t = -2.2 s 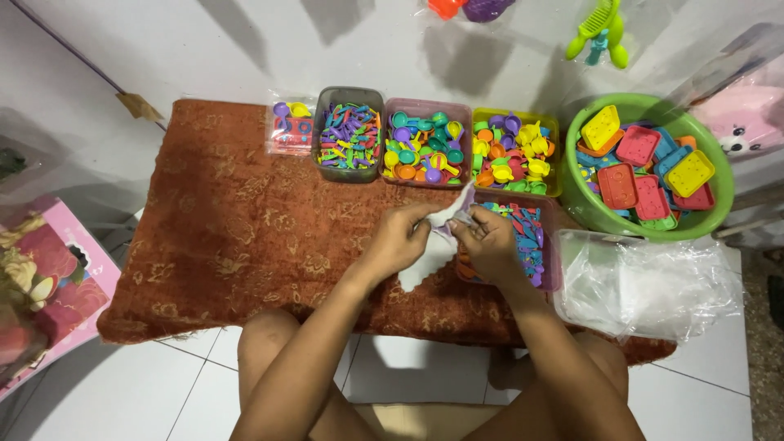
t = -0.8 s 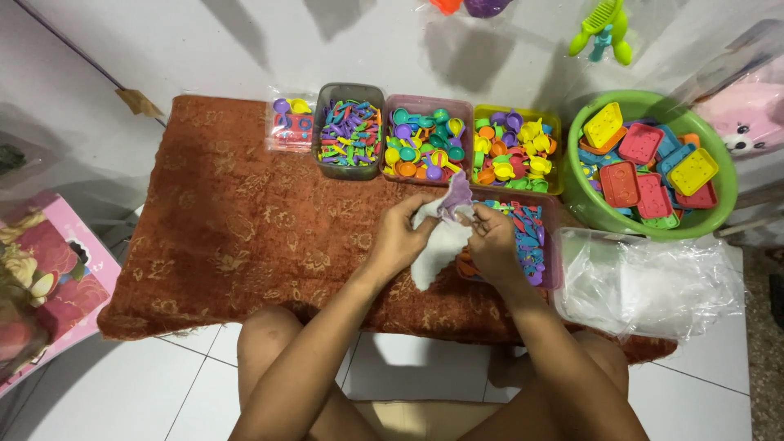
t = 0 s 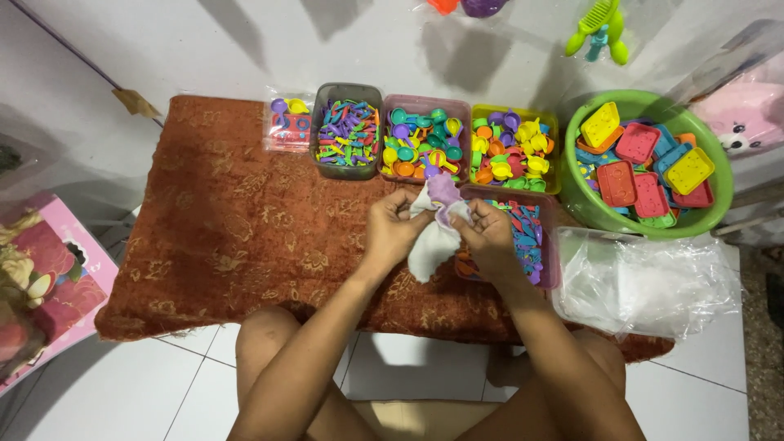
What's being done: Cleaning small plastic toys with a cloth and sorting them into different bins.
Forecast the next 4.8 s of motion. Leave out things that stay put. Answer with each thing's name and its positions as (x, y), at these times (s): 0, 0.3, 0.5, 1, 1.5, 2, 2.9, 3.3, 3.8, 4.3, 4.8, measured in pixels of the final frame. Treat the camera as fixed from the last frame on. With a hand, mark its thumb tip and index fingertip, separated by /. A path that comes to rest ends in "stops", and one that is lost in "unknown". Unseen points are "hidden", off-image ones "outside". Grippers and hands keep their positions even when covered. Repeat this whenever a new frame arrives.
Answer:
left hand: (433, 215)/(429, 206) (433, 222)/(439, 197) (433, 218)/(438, 196) (435, 217)/(439, 196) (431, 218)/(440, 197) (429, 220)/(439, 201) (428, 218)/(430, 205) (435, 222)/(440, 201) (427, 219)/(439, 194) (423, 222)/(441, 205) (434, 217)/(435, 213)

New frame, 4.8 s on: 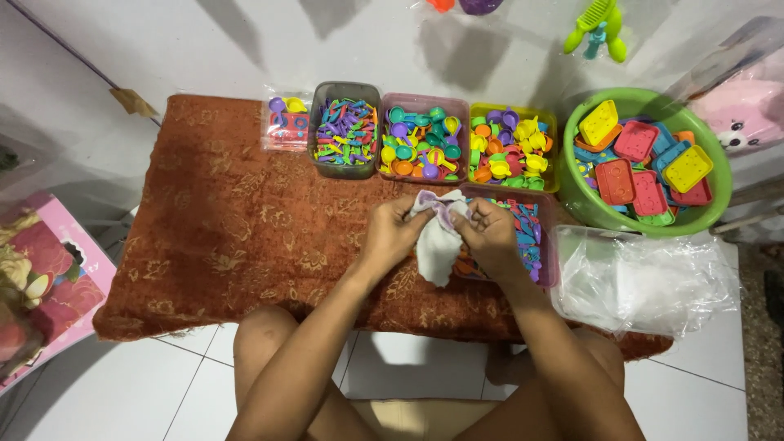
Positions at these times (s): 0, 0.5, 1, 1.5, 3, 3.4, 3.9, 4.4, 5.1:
purple and white cloth: (439, 233) (440, 233) (439, 229) (438, 230) (260, 161) (272, 157) (404, 201) (416, 214) (418, 213)
yellow toy frying pan: hidden hidden (427, 196) (433, 197) hidden (420, 213) hidden hidden hidden
small blue toy utensil: hidden hidden hidden hidden hidden (364, 107) (390, 148) (425, 205) (425, 203)
left hand: (432, 215)/(434, 212) (437, 212)/(435, 193) (430, 209)/(432, 200) (426, 213)/(419, 207) (237, 175)/(240, 153) (245, 166)/(256, 145) (387, 188)/(400, 190) (401, 191)/(414, 202) (407, 190)/(413, 208)
right hand: (452, 214)/(462, 222) (451, 212)/(452, 213) (450, 222)/(448, 217) (466, 217)/(455, 197) (358, 142)/(357, 134) (360, 108)/(362, 103) (405, 206)/(397, 204) (433, 213)/(423, 215) (437, 210)/(427, 212)

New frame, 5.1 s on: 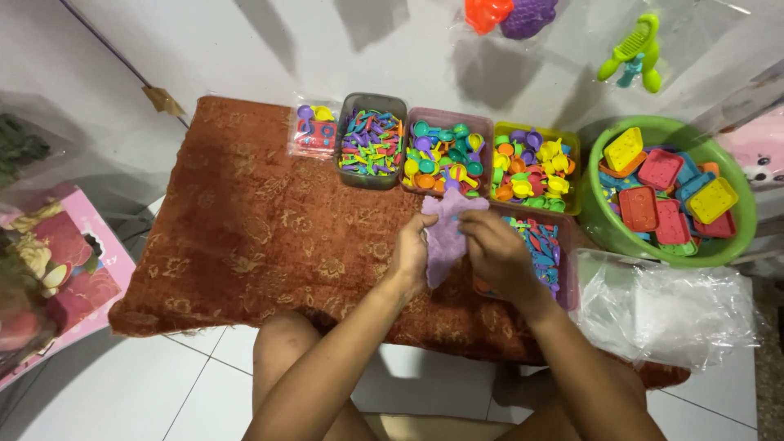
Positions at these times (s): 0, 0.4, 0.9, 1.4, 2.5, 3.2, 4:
small blue toy utensil: (454, 220) (448, 232) (456, 225) (445, 232) (449, 229) (440, 236) (442, 239)
left hand: (436, 207)/(440, 225) (435, 208)/(445, 221) (444, 204)/(435, 232) (438, 208)/(426, 238) (435, 202)/(427, 230) (435, 206)/(420, 236) (438, 199)/(428, 228)
right hand: (466, 228)/(456, 230) (458, 230)/(450, 234) (465, 228)/(453, 230) (459, 236)/(447, 236) stops

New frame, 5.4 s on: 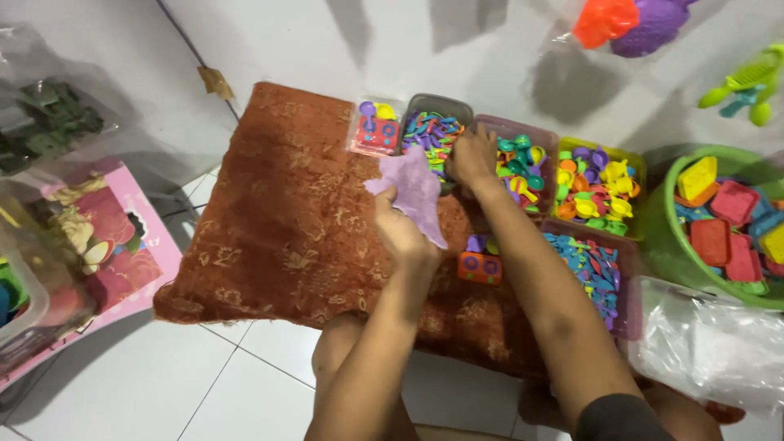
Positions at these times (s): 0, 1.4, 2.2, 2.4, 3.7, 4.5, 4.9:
purple and white cloth: (412, 192) (517, 259) (516, 257) (516, 256) (519, 258) (512, 259) (520, 270)
small red toy utensils: hidden (547, 257) (534, 270) (542, 263) (551, 255) (546, 247) (537, 254)
left hand: (392, 172)/(395, 166) (514, 232)/(521, 245) (511, 235)/(519, 245) (509, 233)/(518, 244) (513, 233)/(520, 243) (504, 234)/(512, 240) (514, 235)/(525, 242)
right hand: (453, 158)/(459, 155) (551, 260)/(544, 259) (542, 265)/(531, 257) (547, 260)/(540, 251) (553, 257)/(548, 258) (548, 252)/(542, 250) (548, 257)/(540, 255)

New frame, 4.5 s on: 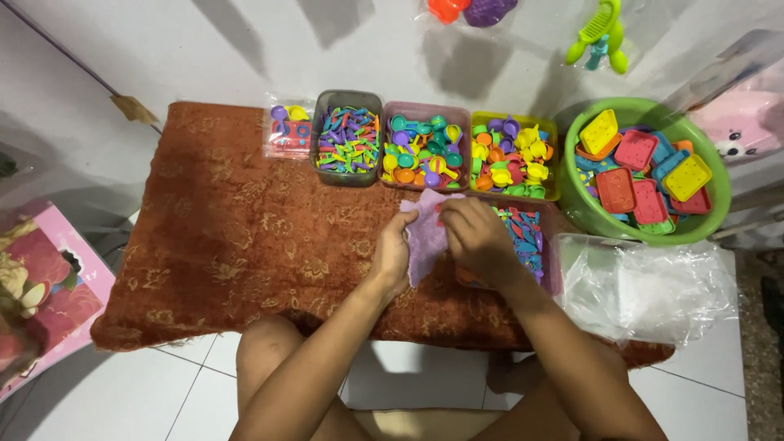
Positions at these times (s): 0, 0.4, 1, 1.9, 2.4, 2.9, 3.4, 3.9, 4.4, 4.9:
small red toy utensils: (440, 216) (430, 223) (434, 219) (442, 222) (442, 227) (432, 209) (438, 203) (441, 198) hidden hidden
left hand: (412, 209)/(426, 214) (416, 209)/(433, 214) (421, 212)/(424, 226) (435, 213)/(440, 221) (432, 217)/(438, 224) (425, 218)/(429, 214) (430, 218)/(434, 214) (432, 218)/(436, 221) stops
right hand: (442, 220)/(437, 219) (441, 225)/(432, 224) (452, 208)/(459, 203) (447, 213)/(445, 211) (446, 217)/(443, 216) stops

